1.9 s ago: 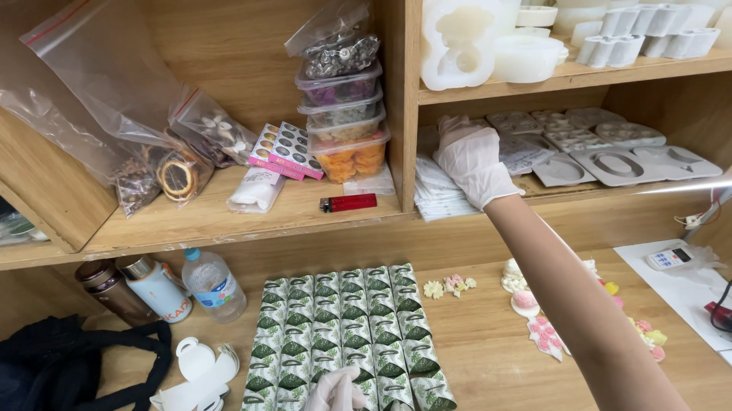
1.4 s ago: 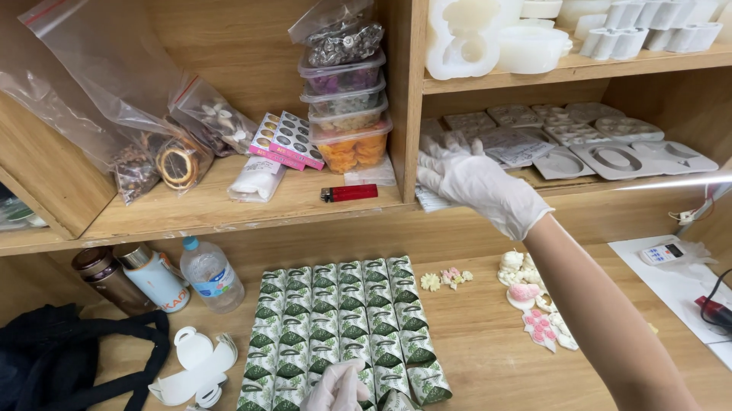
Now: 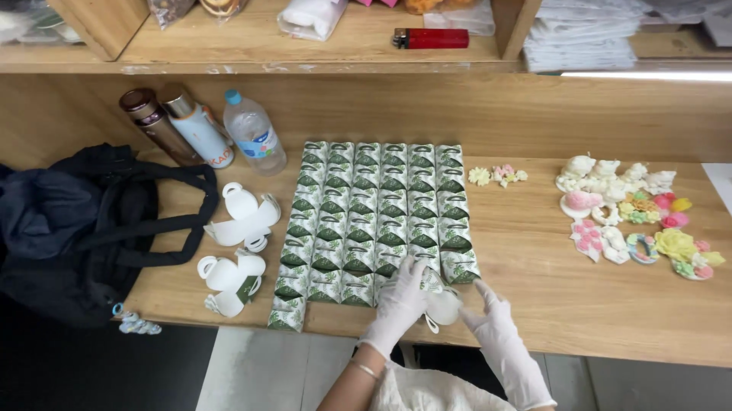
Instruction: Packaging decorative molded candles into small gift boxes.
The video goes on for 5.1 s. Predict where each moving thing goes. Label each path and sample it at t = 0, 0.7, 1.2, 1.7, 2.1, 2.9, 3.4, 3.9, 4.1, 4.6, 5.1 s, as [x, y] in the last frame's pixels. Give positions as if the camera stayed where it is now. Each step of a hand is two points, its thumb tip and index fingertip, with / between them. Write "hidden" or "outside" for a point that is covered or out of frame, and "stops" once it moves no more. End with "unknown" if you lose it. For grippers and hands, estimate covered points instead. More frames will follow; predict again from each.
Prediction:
unfolded leaf-print gift box: [439, 301] [350, 297] [291, 297] [229, 278] [237, 277] [220, 289] [199, 298] [232, 281] stops
green leaf-print gift box: [460, 266] [460, 266] [460, 266] [460, 266] [460, 266] [460, 266] [460, 266] [460, 266] [466, 260] [461, 267] [433, 260]
left hand: [426, 300]/[422, 260] [303, 275]/[303, 264] [275, 326]/[259, 305] [215, 294]/[191, 295] [222, 294]/[202, 295] [212, 305]/[163, 289] [237, 287]/[209, 276] [432, 291]/[430, 266] [446, 305]/[446, 279] [449, 297]/[444, 267] [457, 288]/[411, 236]
right hand: [461, 311]/[479, 282] [369, 296]/[373, 257] [306, 286]/[302, 268] [366, 280]/[363, 283] [388, 292]/[386, 291] [398, 298]/[396, 298] [425, 276]/[419, 278] [497, 272]/[506, 252] [477, 272]/[476, 242] [465, 271]/[476, 253] [447, 274]/[461, 254]

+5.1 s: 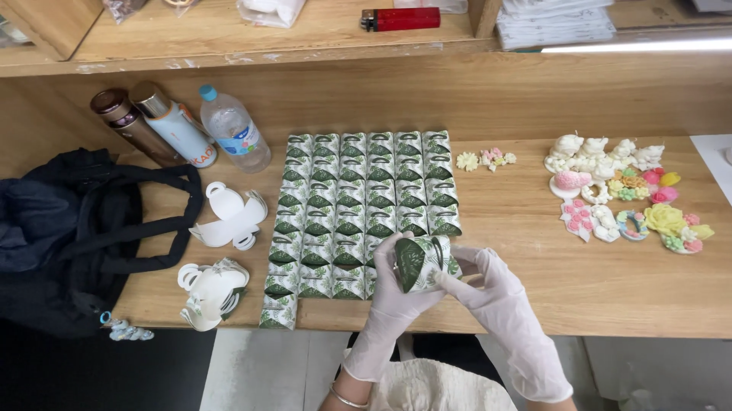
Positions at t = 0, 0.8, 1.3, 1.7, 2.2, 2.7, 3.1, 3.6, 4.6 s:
green leaf-print gift box: [424, 263] [414, 281] [402, 269] [413, 274] [428, 283] [414, 261] [424, 261] [434, 264] [423, 259]
left hand: [450, 290]/[401, 238] [430, 308]/[392, 239] [427, 289]/[371, 237] [425, 300]/[379, 239] [412, 309]/[408, 258] [385, 264]/[375, 234] [434, 280]/[406, 240] [421, 269]/[424, 258] [393, 239]/[384, 237]
right hand: [439, 277]/[454, 254] [435, 295]/[440, 257] [430, 272]/[429, 258] [453, 254]/[452, 249] [485, 231]/[461, 235] [438, 246]/[431, 231] [435, 264]/[422, 252] [441, 265]/[436, 250] [431, 257]/[422, 243]

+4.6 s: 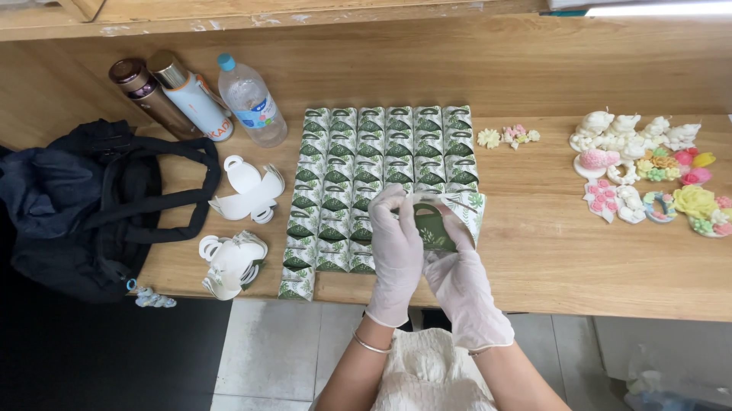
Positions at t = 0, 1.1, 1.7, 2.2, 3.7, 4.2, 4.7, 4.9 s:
green leaf-print gift box: [441, 225] [467, 234] [465, 246] [467, 251] [484, 263] stops
pink heart-shaped candle: hidden [454, 225] [434, 235] [381, 230] [437, 225] [446, 245] hidden hidden
clear plastic wrapper: hidden [454, 227] [435, 236] [388, 234] [441, 232] [449, 251] [447, 244] [453, 275]
left hand: [412, 203]/[403, 201] [465, 247]/[439, 219] [464, 254]/[418, 219] [379, 223]/[370, 202] [452, 252]/[422, 205] [480, 279]/[458, 220] [456, 252]/[441, 237] [457, 261]/[452, 250]
right hand: [450, 222]/[441, 209] [472, 268]/[459, 234] [462, 267]/[460, 243] [468, 266]/[469, 257] [455, 242]/[454, 216] [467, 243]/[471, 239] [538, 198]/[518, 194] [450, 241]/[494, 168]

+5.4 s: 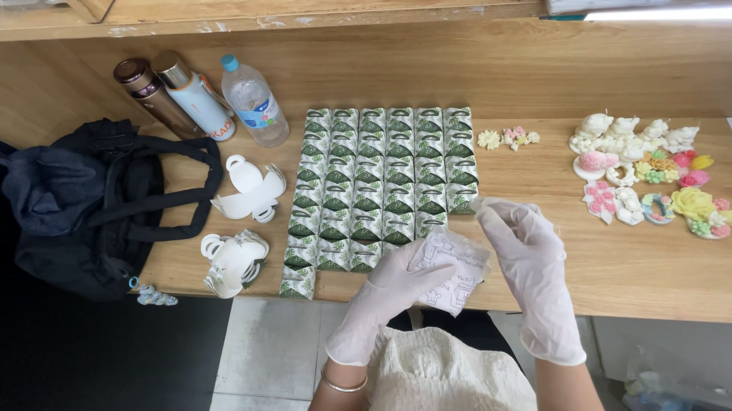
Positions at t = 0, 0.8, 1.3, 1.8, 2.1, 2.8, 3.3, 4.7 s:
pink heart-shaped candle: hidden hidden hidden [391, 236] [423, 263] [429, 252] [448, 246] [456, 231]
clear plastic wrapper: [451, 269] [457, 257] [449, 254] [438, 252] [453, 268] [434, 247] [357, 236] [429, 281]
left hand: [453, 273]/[454, 254] [437, 256]/[435, 231] [414, 238]/[443, 245] [386, 253]/[376, 189] [452, 301]/[419, 221] [450, 261]/[427, 201] [320, 224]/[315, 188] [432, 242]/[422, 201]
right hand: [482, 214]/[481, 207] [503, 217]/[494, 225] [434, 272]/[425, 248] [470, 253]/[462, 241] [455, 267]/[429, 240] [461, 268]/[424, 243] [474, 250]/[447, 230] [502, 234]/[463, 209]

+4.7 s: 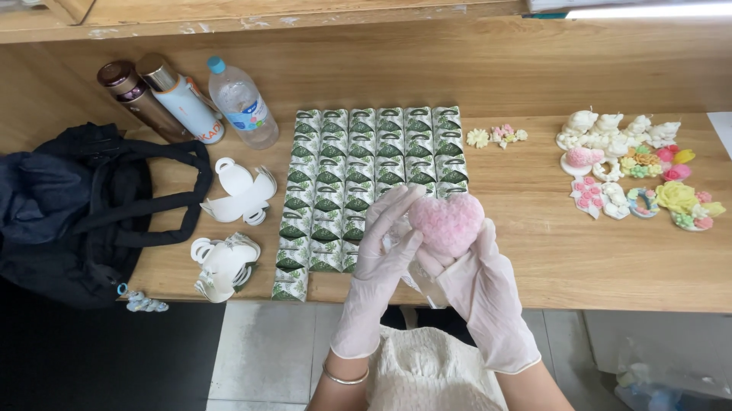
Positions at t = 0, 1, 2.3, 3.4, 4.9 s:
pink heart-shaped candle: [447, 224] [461, 238] [452, 235] [457, 231] [429, 216]
clear plastic wrapper: [421, 274] [433, 287] [415, 258] [402, 253] [421, 267]
left hand: [423, 236]/[413, 195] [436, 256]/[428, 233] [472, 269]/[429, 237] [455, 242]/[412, 244] [417, 220]/[400, 198]
right hand: [492, 226]/[454, 202] [499, 251]/[479, 212] [483, 230]/[433, 215] [499, 211]/[442, 226] [469, 216]/[460, 192]

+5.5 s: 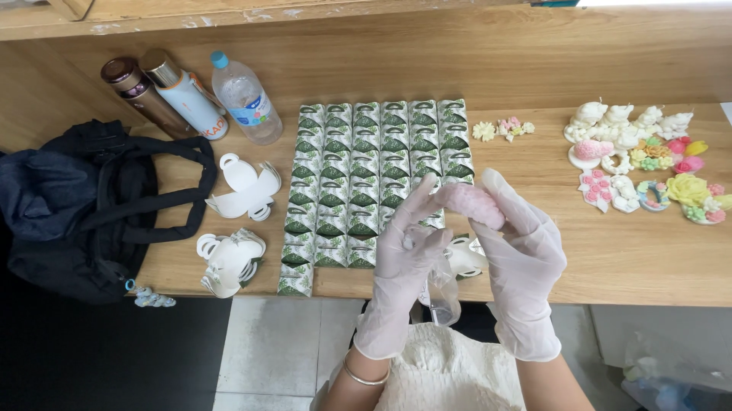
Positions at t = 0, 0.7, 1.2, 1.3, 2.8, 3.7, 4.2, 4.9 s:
pink heart-shaped candle: [471, 204] [462, 214] [450, 214] [452, 214] [454, 220] [468, 223] [498, 239] [557, 189]
clear plastic wrapper: [440, 285] [447, 299] [429, 302] [429, 302] [420, 297] [423, 309] [442, 296] [458, 293]
left hand: [451, 234]/[428, 182] [463, 233]/[449, 195] [405, 204]/[449, 217] [407, 201]/[448, 210] [416, 207]/[435, 215] [448, 226]/[459, 214] [482, 258]/[487, 221] [479, 249]/[464, 213]
right hand: [471, 216]/[493, 179] [462, 230]/[494, 190] [448, 231]/[462, 191] [452, 231]/[467, 195] [492, 209]/[456, 190] [521, 208]/[466, 182] [527, 250]/[498, 203] [563, 194]/[562, 179]

